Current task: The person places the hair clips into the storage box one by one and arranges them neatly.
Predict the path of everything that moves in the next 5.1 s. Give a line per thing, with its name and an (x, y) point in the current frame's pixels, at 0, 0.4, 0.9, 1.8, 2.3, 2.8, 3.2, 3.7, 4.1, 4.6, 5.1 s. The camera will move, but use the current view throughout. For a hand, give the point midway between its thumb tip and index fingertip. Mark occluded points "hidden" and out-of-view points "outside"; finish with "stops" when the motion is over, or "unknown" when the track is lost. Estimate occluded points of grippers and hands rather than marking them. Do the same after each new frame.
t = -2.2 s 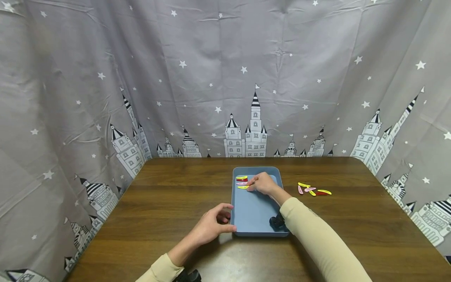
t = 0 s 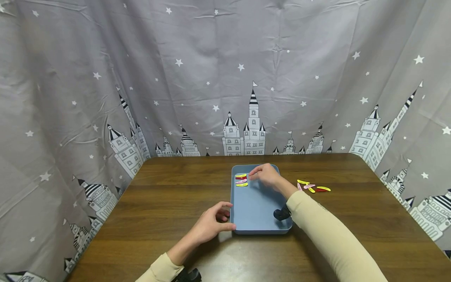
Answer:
right hand: (241, 177) (249, 171) (264, 169) (291, 173) (305, 176) (313, 182) (317, 186) stops

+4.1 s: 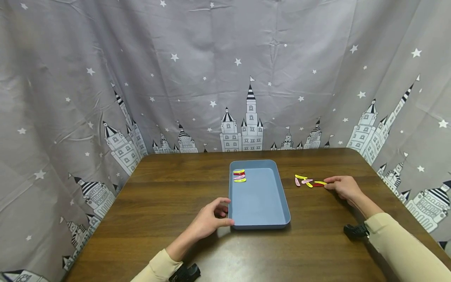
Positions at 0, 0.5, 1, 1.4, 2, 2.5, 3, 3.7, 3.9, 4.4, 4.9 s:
yellow hair clip: (321, 183) (320, 180) (321, 182) (321, 182) (322, 182) (322, 183) (323, 182) (319, 174) (317, 172) (310, 167) (300, 164)
right hand: (315, 184) (316, 182) (316, 181) (315, 184) (316, 184) (316, 184) (317, 183) (314, 176) (312, 174) (304, 169) (295, 165)

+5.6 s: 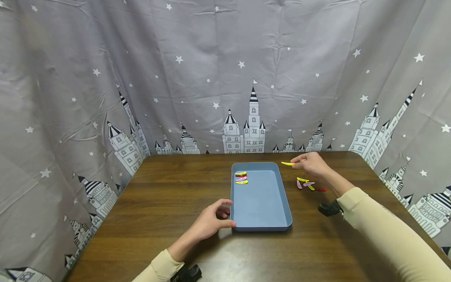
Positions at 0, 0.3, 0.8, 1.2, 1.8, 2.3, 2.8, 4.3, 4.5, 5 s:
yellow hair clip: (288, 164) (282, 164) (270, 165) (261, 168) (252, 175) (246, 182) (244, 185) stops
right hand: (283, 165) (277, 164) (265, 165) (257, 168) (247, 175) (242, 182) (239, 185) (237, 186) (238, 184) (240, 183)

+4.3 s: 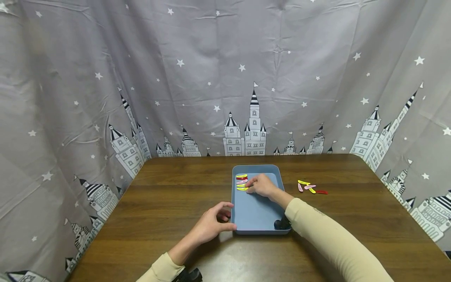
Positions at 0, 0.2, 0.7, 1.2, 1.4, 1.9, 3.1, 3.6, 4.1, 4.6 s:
right hand: (238, 188) (239, 187) (241, 185) (240, 183) (240, 183) (240, 183) (258, 170) (276, 168) (290, 169) (299, 173)

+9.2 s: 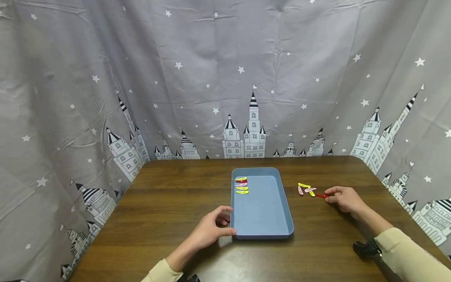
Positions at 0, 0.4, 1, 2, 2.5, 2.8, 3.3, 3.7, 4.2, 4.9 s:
red hair clip: (322, 196) (321, 195) (320, 196) (322, 193) (319, 187) (314, 181) (302, 173) (293, 170) (280, 168) (267, 168)
right hand: (315, 197) (315, 197) (315, 197) (317, 194) (314, 187) (310, 182) (298, 174) (288, 171) (276, 169) (262, 169)

